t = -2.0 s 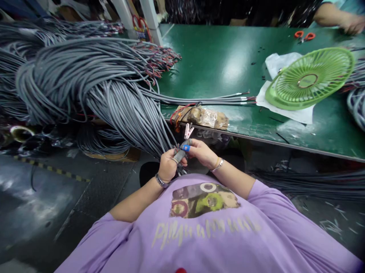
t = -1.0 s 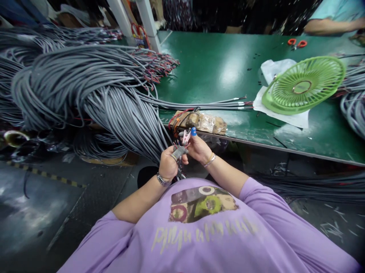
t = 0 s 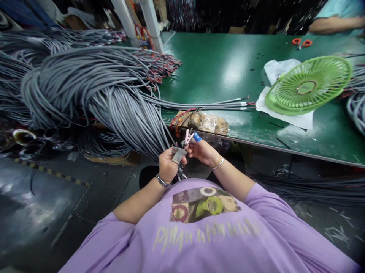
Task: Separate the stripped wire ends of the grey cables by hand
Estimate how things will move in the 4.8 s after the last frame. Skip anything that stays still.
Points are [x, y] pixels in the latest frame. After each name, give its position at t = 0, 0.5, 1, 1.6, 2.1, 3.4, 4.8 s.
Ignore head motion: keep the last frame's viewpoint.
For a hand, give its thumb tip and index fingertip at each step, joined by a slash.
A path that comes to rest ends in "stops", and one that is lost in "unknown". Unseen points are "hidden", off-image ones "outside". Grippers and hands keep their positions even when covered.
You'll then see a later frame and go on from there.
left hand: [183, 151]/[184, 153] [185, 154]/[184, 160] [188, 159]/[186, 165] [184, 157]/[183, 163] [182, 155]/[182, 161] [182, 155]/[182, 159] [180, 154]/[180, 157]
right hand: [192, 134]/[185, 144] [185, 154]/[187, 153] [187, 151]/[188, 151] [184, 155]/[186, 154] [186, 154]/[189, 154] [182, 152]/[187, 153] [191, 152]/[186, 152]

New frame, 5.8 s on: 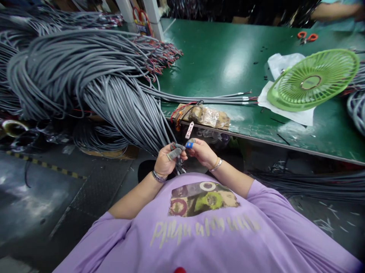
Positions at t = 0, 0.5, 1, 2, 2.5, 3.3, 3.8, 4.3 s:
left hand: [181, 150]/[182, 149] [177, 149]/[177, 147] [180, 148]/[179, 148] [182, 147]/[180, 150] [180, 146]/[178, 148] [184, 139]/[181, 142] [184, 142]/[181, 145] [178, 143]/[175, 142]
right hand: [187, 145]/[192, 148] [190, 142]/[193, 144] [185, 147]/[185, 146] [185, 145]/[189, 145] [184, 147]/[187, 148] [196, 123]/[190, 133] [196, 120]/[187, 131] [192, 123]/[187, 132]

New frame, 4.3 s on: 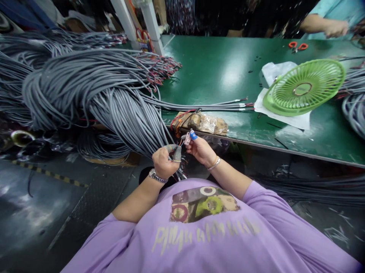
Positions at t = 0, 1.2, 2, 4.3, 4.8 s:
grey cable with stripped end: [171, 145] [173, 152] [176, 158] hidden hidden
left hand: [178, 149]/[175, 149] [179, 160]/[177, 165] [195, 167]/[195, 164] unknown
right hand: [191, 130]/[187, 139] [187, 155]/[183, 153] [201, 151]/[202, 151] [223, 158]/[221, 159] [223, 158]/[220, 157]

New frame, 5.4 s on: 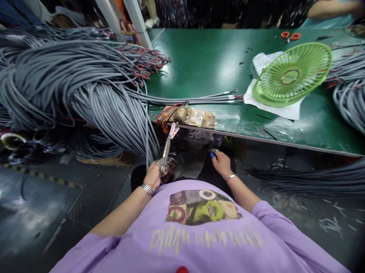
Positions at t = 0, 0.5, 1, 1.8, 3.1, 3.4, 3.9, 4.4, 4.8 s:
smartphone: [167, 149] [187, 151] [195, 149] [199, 153] [195, 152] stops
left hand: [167, 158]/[164, 163] [183, 162]/[180, 155] [194, 161]/[186, 148] [190, 147]/[199, 151] [185, 146]/[196, 145] stops
right hand: [212, 155]/[211, 155] [192, 159]/[187, 152] unknown

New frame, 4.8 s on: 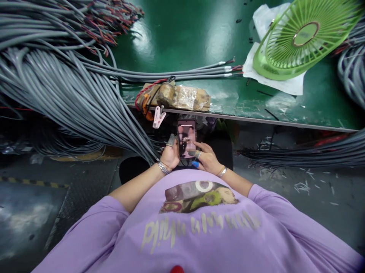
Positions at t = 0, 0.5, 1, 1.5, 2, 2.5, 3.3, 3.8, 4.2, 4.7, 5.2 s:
smartphone: [186, 140] [186, 139] [185, 139] [184, 133] [184, 133] [183, 132] [189, 117] stops
small bunch of grey cables: [173, 75] [173, 75] [173, 75] [173, 75] [173, 75] [173, 75] [173, 75] [173, 75] [173, 75] [175, 76] [163, 60]
left hand: [175, 134]/[189, 132] [173, 134]/[185, 133] [172, 133]/[185, 132] [171, 127]/[183, 125] [171, 128]/[183, 128] [169, 125]/[181, 128] [153, 162]/[162, 161] [144, 169]/[153, 166] [103, 133]/[122, 149] [143, 85]/[139, 74] [132, 69]/[119, 68]
right hand: [192, 163]/[188, 153] [204, 143]/[201, 135] [200, 144]/[195, 140] [195, 141]/[189, 139] [194, 141]/[190, 140] [191, 139]/[189, 140] [195, 118]/[192, 118] [193, 119]/[191, 117] [200, 125]/[196, 125] [230, 86]/[225, 85] [230, 85]/[225, 86]

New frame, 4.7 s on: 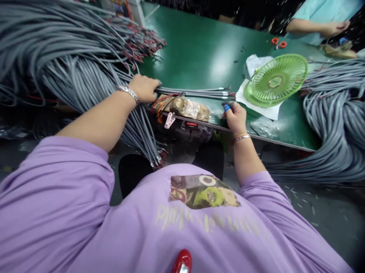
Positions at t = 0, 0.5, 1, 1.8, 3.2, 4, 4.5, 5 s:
small bunch of grey cables: [185, 92] [178, 80] [195, 41] hidden [132, 179] [97, 182] [151, 156] [129, 152]
grey cable with white label: hidden hidden hidden hidden [160, 157] [167, 143] [173, 153] [166, 147]
left hand: [160, 95]/[158, 87] [155, 83]/[144, 81] [165, 66]/[156, 60] unknown
right hand: [226, 105]/[222, 104] [226, 105]/[222, 105] [226, 107]/[222, 105] [226, 108]/[223, 104] [167, 158]/[164, 158] [167, 147]/[161, 141] [165, 155]/[160, 151] [164, 154]/[159, 150]

